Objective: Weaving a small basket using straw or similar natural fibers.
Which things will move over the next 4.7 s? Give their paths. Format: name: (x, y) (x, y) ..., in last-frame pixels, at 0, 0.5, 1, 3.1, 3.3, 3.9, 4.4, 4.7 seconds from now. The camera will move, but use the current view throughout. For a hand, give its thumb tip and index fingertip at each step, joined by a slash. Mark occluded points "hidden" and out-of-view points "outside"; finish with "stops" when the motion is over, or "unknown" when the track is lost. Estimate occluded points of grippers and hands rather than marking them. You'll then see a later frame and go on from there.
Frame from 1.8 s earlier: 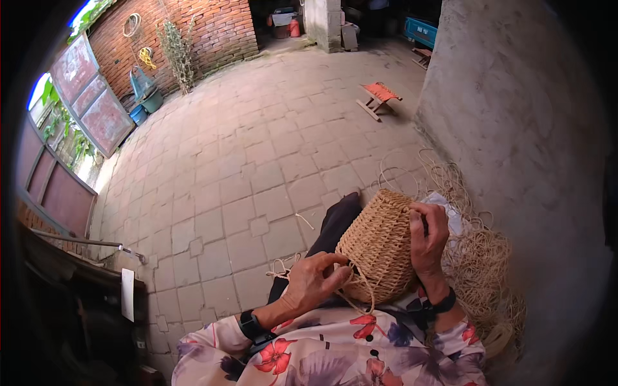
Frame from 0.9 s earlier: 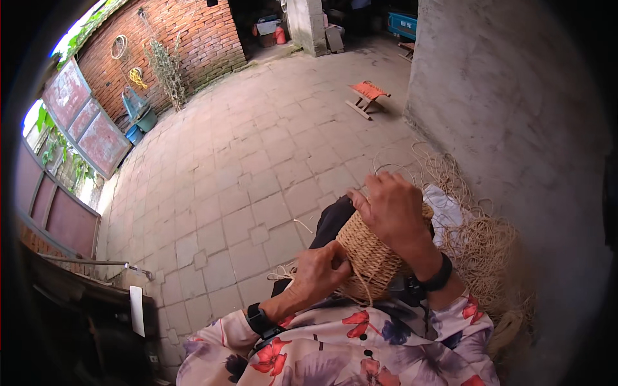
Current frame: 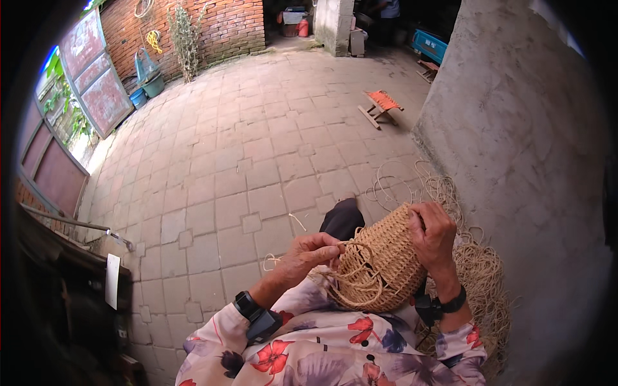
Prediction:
woven straw basket: (380, 261) (380, 262) (376, 264) (365, 242) (380, 244) (381, 245) stops
straw weaving cord: (361, 265) (360, 273) (347, 282) (249, 222) (309, 210) (333, 232) (274, 223) (337, 230)
left hand: (335, 248)/(341, 249) (349, 260)/(351, 258) (348, 260)/(345, 257) (172, 213)/(175, 212) (251, 202)/(254, 190) (307, 227)/(300, 228) (199, 215)/(195, 197) (330, 239)/(333, 223)
right hand: (414, 213)/(415, 211) (410, 215)/(412, 211) (396, 216)/(402, 214) (412, 194)/(411, 197) (395, 197)/(395, 200) (398, 199)/(400, 205) stops

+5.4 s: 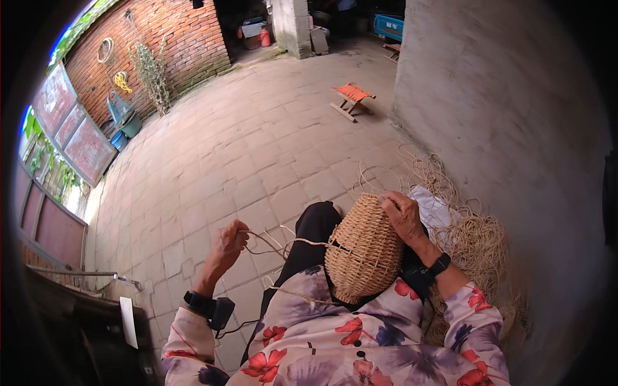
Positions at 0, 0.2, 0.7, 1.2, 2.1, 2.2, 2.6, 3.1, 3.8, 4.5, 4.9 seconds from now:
woven straw basket: (364, 249) (365, 248) (361, 244) (363, 243) (374, 243) (373, 244) (376, 247) (376, 241) (378, 242) (372, 248) (372, 248)
straw weaving cord: (282, 245) (280, 249) (302, 258) (306, 254) (330, 243) (332, 246) (336, 251) (328, 252) (250, 198) (300, 224) (301, 220)
left hand: (247, 234)/(249, 230) (239, 225)/(246, 216) (325, 231)/(325, 230) (304, 237)/(305, 235) (323, 246)/(324, 246) (324, 243)/(322, 243) (323, 231)/(326, 236) (325, 233)/(329, 245) (158, 111)/(167, 98) (328, 221)/(328, 220) (328, 224)/(328, 218)
right hand: (382, 204)/(384, 201) (386, 201)/(385, 199) (389, 204)/(388, 198) (392, 202)/(391, 200) (394, 210)/(391, 198) (395, 212)/(392, 200) (400, 219)/(397, 206) (406, 226)/(403, 211) (401, 220)/(401, 213) (342, 233)/(338, 228) (342, 227)/(331, 219)

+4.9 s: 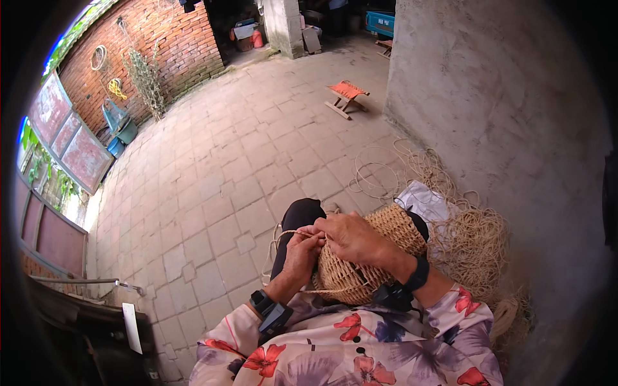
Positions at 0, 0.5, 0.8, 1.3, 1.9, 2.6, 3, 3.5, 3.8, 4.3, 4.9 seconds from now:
woven straw basket: (365, 261) (365, 257) (366, 257) (367, 257) (367, 256) (366, 255) (368, 254) (373, 254) (374, 249) (365, 252) (364, 257)
straw weaving cord: (288, 233) (294, 224) (291, 226) (296, 231) (301, 216) (302, 218) (302, 220) (296, 233) (293, 234) (297, 234) (298, 231)
left hand: (318, 235)/(318, 229) (322, 237)/(324, 230) (328, 243)/(328, 230) (328, 242)/(328, 236) (338, 235)/(341, 228) (335, 224)/(341, 225) (339, 232)/(335, 229) (334, 238)/(329, 235) (330, 240)/(327, 237) (316, 235)/(325, 232) (329, 238)/(332, 239)
right hand: (330, 240)/(318, 232) (343, 221)/(342, 217) (341, 241)/(342, 235) (337, 240)/(335, 230) (346, 231)/(343, 223) (351, 240)/(349, 233) (343, 238)/(347, 230) (338, 234)/(338, 223) (471, 139)/(461, 131) (379, 211)/(386, 196) (346, 238)/(341, 235)

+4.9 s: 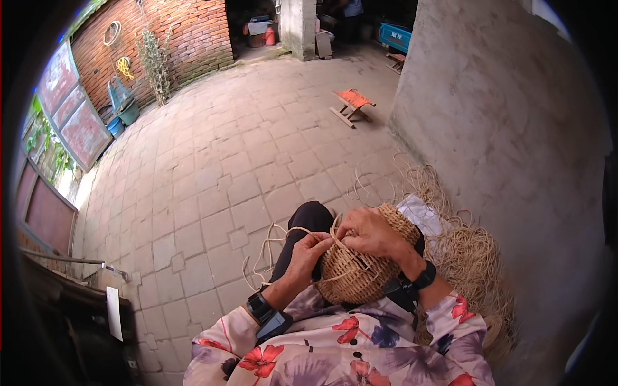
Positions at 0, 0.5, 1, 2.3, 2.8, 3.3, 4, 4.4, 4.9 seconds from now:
straw weaving cord: (299, 229) (301, 226) (301, 228) (298, 241) (301, 242) (311, 235) (264, 241) (315, 230) (314, 231)
left hand: (330, 239)/(332, 240) (334, 238)/(337, 239) (336, 239)/(336, 238) (332, 253)/(338, 257) (328, 253)/(334, 254) (246, 252)/(246, 246) (195, 208)/(198, 210) (338, 242)/(340, 246) (338, 250)/(337, 253)
right hand: (348, 240)/(343, 237) (342, 244)/(338, 229) (351, 242)/(354, 233) (337, 247)/(346, 236) (344, 243)/(347, 240) (402, 200)/(397, 204) (401, 204)/(400, 206) (402, 207)/(402, 211) (399, 209)/(402, 210)

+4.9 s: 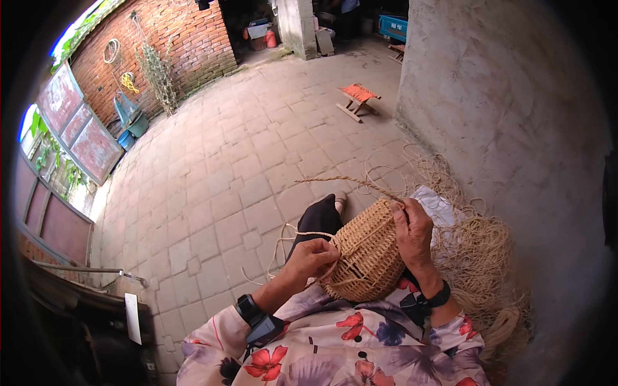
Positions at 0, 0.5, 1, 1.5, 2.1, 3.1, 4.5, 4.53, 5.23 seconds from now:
straw weaving cord: (311, 233) (311, 234) (310, 237) (310, 236) (310, 235) (313, 246) (328, 295) stops
left hand: (335, 251)/(336, 253) (336, 259)/(332, 253) (335, 257)/(329, 257) (323, 255)/(322, 258) (333, 251)/(332, 254) (346, 261)/(347, 262) (335, 251)/(331, 247) (335, 251)/(331, 247) (344, 249)/(340, 249)
right hand: (395, 207)/(399, 208) (394, 211)/(394, 206) (394, 215)/(394, 207) (393, 215)/(394, 209) (393, 214)/(394, 208) (403, 212)/(401, 210) (405, 215)/(405, 214) (404, 214)/(404, 214) (408, 210)/(406, 212)

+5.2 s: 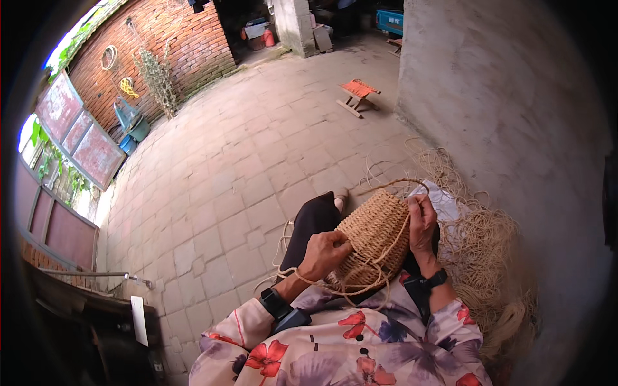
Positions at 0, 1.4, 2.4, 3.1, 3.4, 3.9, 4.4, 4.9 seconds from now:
straw weaving cord: (330, 289) (289, 297) (362, 282) (311, 234) (327, 244) (321, 240) (290, 230) (315, 209)
left hand: (347, 244)/(343, 244) (331, 244)/(334, 237) (327, 243)/(330, 237) (269, 242)/(273, 224) (317, 243)/(313, 253) (311, 232)/(312, 229) (254, 230)/(255, 215) (332, 234)/(335, 236)
right hand: (410, 202)/(408, 205) (393, 192)/(392, 192) (393, 193)/(391, 193) (373, 184)/(378, 190) (375, 184)/(376, 189) (385, 190)/(383, 190) (397, 200)/(393, 193) (398, 198)/(395, 191)

